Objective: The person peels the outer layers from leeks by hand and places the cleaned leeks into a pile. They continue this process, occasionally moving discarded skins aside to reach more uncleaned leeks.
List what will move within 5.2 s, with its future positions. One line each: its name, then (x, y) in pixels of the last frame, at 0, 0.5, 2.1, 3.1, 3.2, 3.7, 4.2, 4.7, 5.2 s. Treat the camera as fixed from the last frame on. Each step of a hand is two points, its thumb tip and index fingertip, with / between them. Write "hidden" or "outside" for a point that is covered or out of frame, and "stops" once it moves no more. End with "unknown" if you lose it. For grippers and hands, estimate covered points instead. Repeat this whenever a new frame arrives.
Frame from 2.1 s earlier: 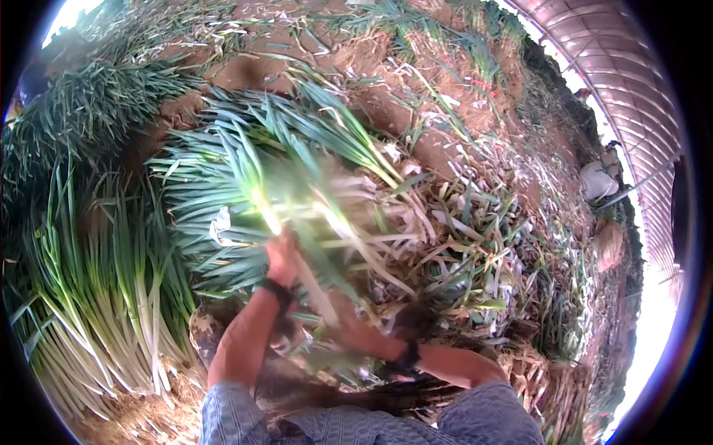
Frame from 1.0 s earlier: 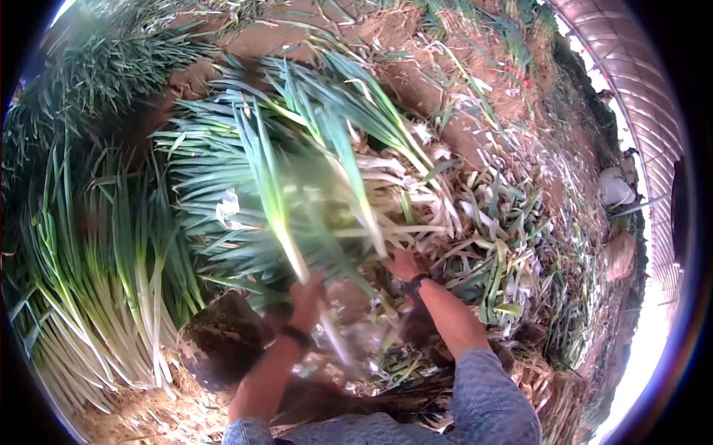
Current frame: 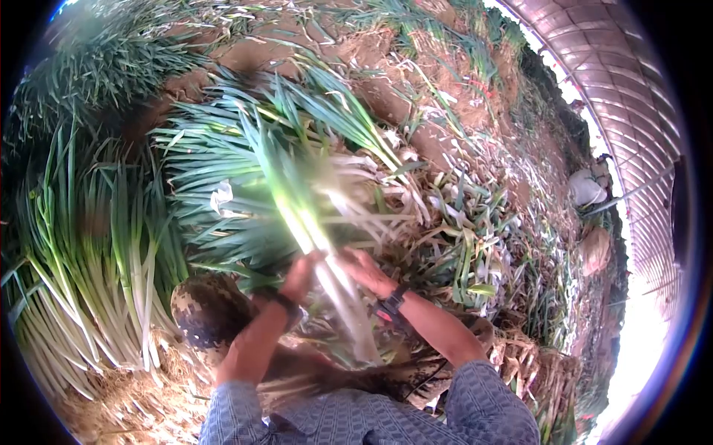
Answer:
bunch of leeks: (309, 231) (305, 231) (280, 239) (255, 236) (253, 239) (252, 244) (248, 248) (250, 261) (252, 252)
unpeeled leek: hidden hidden hidden hidden hidden hidden (313, 224) (317, 247) (303, 218)
left hand: (321, 254)/(328, 255) (310, 239)/(319, 234) (285, 226)/(291, 225) (264, 227)/(261, 232) (266, 226)/(263, 231) (269, 241)/(269, 245) (272, 258)/(269, 263) (279, 274)/(276, 278) (282, 264)/(280, 264)
right hand: (333, 261)/(336, 251) (331, 251)/(332, 251) (345, 313)/(324, 288) (366, 311)/(373, 310) (333, 326)/(348, 334) (389, 260)/(393, 255) (364, 223)/(364, 218) (363, 243)/(362, 237) (347, 213)/(350, 196)

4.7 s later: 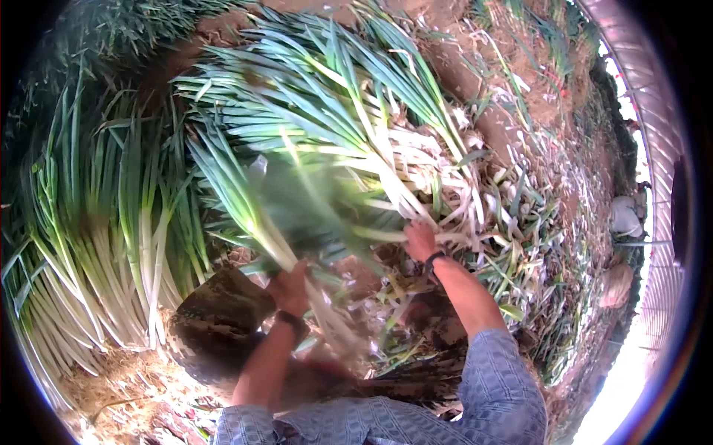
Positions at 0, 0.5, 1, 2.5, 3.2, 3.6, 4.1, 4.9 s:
bunch of leeks: (274, 245) (277, 237) (294, 251) (267, 239) (273, 249) (287, 262) (300, 276) (309, 237)
unpeeled leek: (354, 231) (344, 199) (317, 238) hidden hidden hidden hidden hidden
left hand: (306, 264)/(302, 268) (311, 258)/(309, 255) (316, 249)/(323, 252) (277, 232)/(279, 234) (288, 250)/(291, 259) (311, 276)/(312, 272) (318, 265)/(320, 264) (314, 232)/(320, 233)
right hand: (408, 239)/(408, 232) (398, 205)/(405, 184) (383, 280)/(384, 262) (513, 296)/(514, 287) (343, 272)/(346, 257) (347, 311)/(344, 297) (371, 346)/(374, 338) outside

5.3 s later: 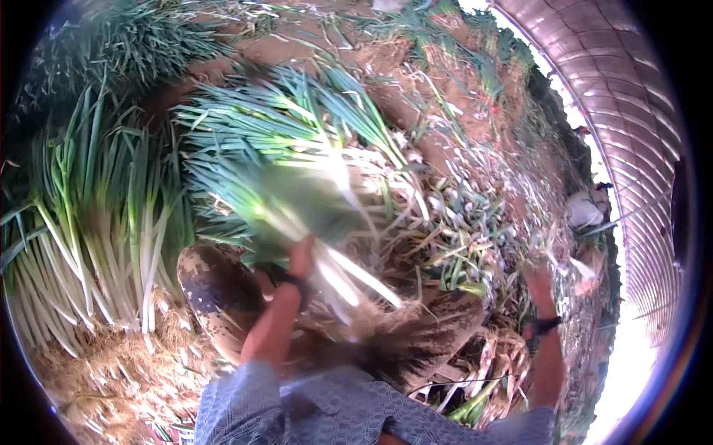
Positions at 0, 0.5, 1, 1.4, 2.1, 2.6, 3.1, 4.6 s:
bunch of leeks: (296, 231) (368, 181) (356, 203) (361, 218) (365, 214) (370, 226) (346, 254) (36, 236)
left hand: (312, 233)/(310, 236) (381, 218)/(378, 212) (350, 273)/(350, 270) (345, 284)/(350, 290) (349, 296)/(356, 292) (353, 328)/(339, 303) (296, 356)/(286, 324) (67, 298)/(43, 301)
right hand: (531, 251)/(532, 248) (381, 301)/(375, 278) (347, 292)/(340, 295) (373, 303)/(362, 299) (352, 299)/(359, 268) (355, 267)/(340, 246) (347, 262)/(328, 262) (349, 238)/(351, 230)

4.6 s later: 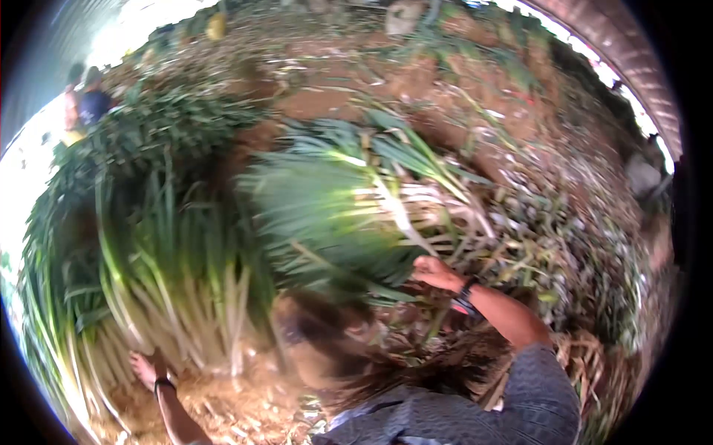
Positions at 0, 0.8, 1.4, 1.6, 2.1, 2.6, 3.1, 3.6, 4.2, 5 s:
pair of long leeks: (443, 178) (441, 173) (438, 168) (448, 180) (469, 181) (423, 181) (416, 202) (369, 223) (386, 240) (424, 258)
left hand: (155, 349)/(129, 351) (399, 217)/(402, 219) (423, 213)/(424, 216) (433, 220)/(435, 219) (450, 227)/(453, 224) (419, 191)/(424, 193) (385, 192)/(406, 198) (359, 196)/(358, 199) (380, 208)/(375, 210) (437, 282)/(442, 289)
right hand: (413, 274)/(415, 266) (464, 199)/(469, 189) (446, 193)/(452, 175) (459, 206)/(466, 189) (484, 212)/(489, 192) (481, 224)/(479, 214) (441, 250)/(441, 226) (467, 333)/(460, 322) (443, 316)/(453, 277) (432, 234)/(438, 239)

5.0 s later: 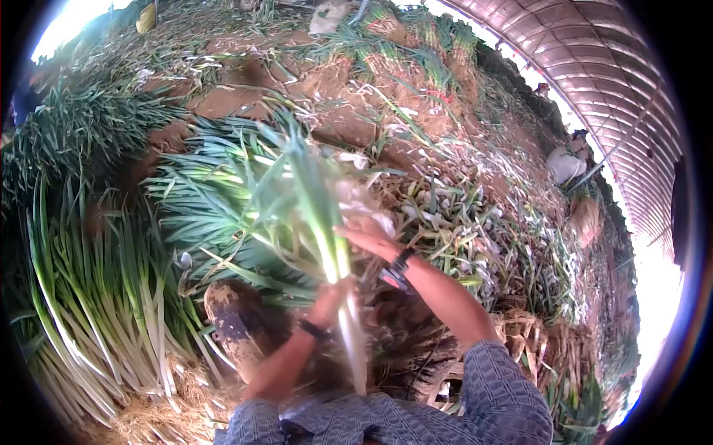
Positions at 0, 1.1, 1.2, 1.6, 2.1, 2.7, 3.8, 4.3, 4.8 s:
pair of long leeks: (333, 254) (326, 257) (320, 258) (301, 262) (309, 268) (308, 267) (279, 249) (84, 171) (56, 349)
left hand: (350, 278)/(357, 284) (326, 267)/(337, 273) (311, 253)/(326, 259) (304, 247)/(314, 247) (302, 252)/(316, 249) (297, 252)/(306, 247) (288, 251)/(294, 251) (65, 159)/(84, 155) (78, 380)/(59, 371)
right hand: (340, 229)/(347, 234) (341, 258)/(348, 255) (340, 268)/(348, 264) (324, 287)/(327, 276) (330, 279)/(330, 277) (340, 274)/(338, 273) (346, 340)/(335, 333) (354, 361)/(352, 356) (346, 352)/(344, 341)

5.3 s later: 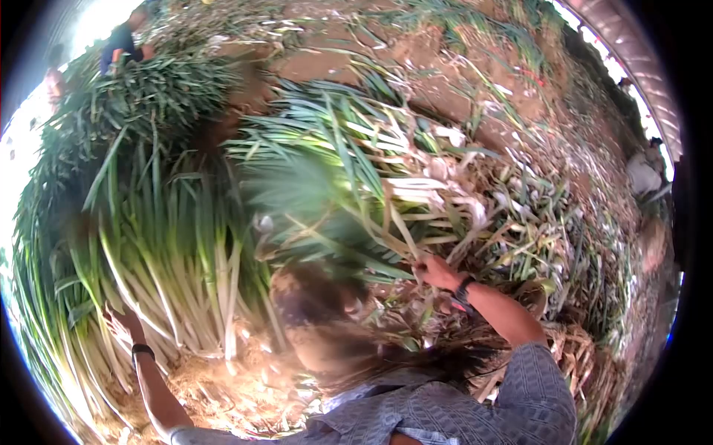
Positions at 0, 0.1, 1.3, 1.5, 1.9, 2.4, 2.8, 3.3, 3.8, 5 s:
single leek: (385, 211) (387, 208) (356, 169) (356, 160) (350, 160) (352, 156) (344, 156) (348, 171) (332, 212) (364, 231)
handful of unpeeled leeks: hidden hidden (388, 168) (388, 168) (375, 171) (368, 181) (364, 193) (345, 202) (405, 216) (400, 231)
left hand: (120, 305)/(104, 299) (144, 260)/(137, 252) (369, 178)/(370, 193) (368, 173)/(370, 185) (364, 189)/(366, 194) (368, 195)/(369, 196) (363, 195)/(365, 197) (372, 191)/(373, 199) (350, 213)/(351, 222) (380, 227)/(384, 236)
right hand: (417, 270)/(416, 268) (415, 253)/(415, 250) (400, 261)/(394, 249) (415, 208)/(416, 192) (418, 193)/(415, 179) (421, 205)/(420, 195) (415, 225)/(415, 210) (421, 223)/(419, 217) (463, 262)/(463, 256) (414, 277)/(420, 276)

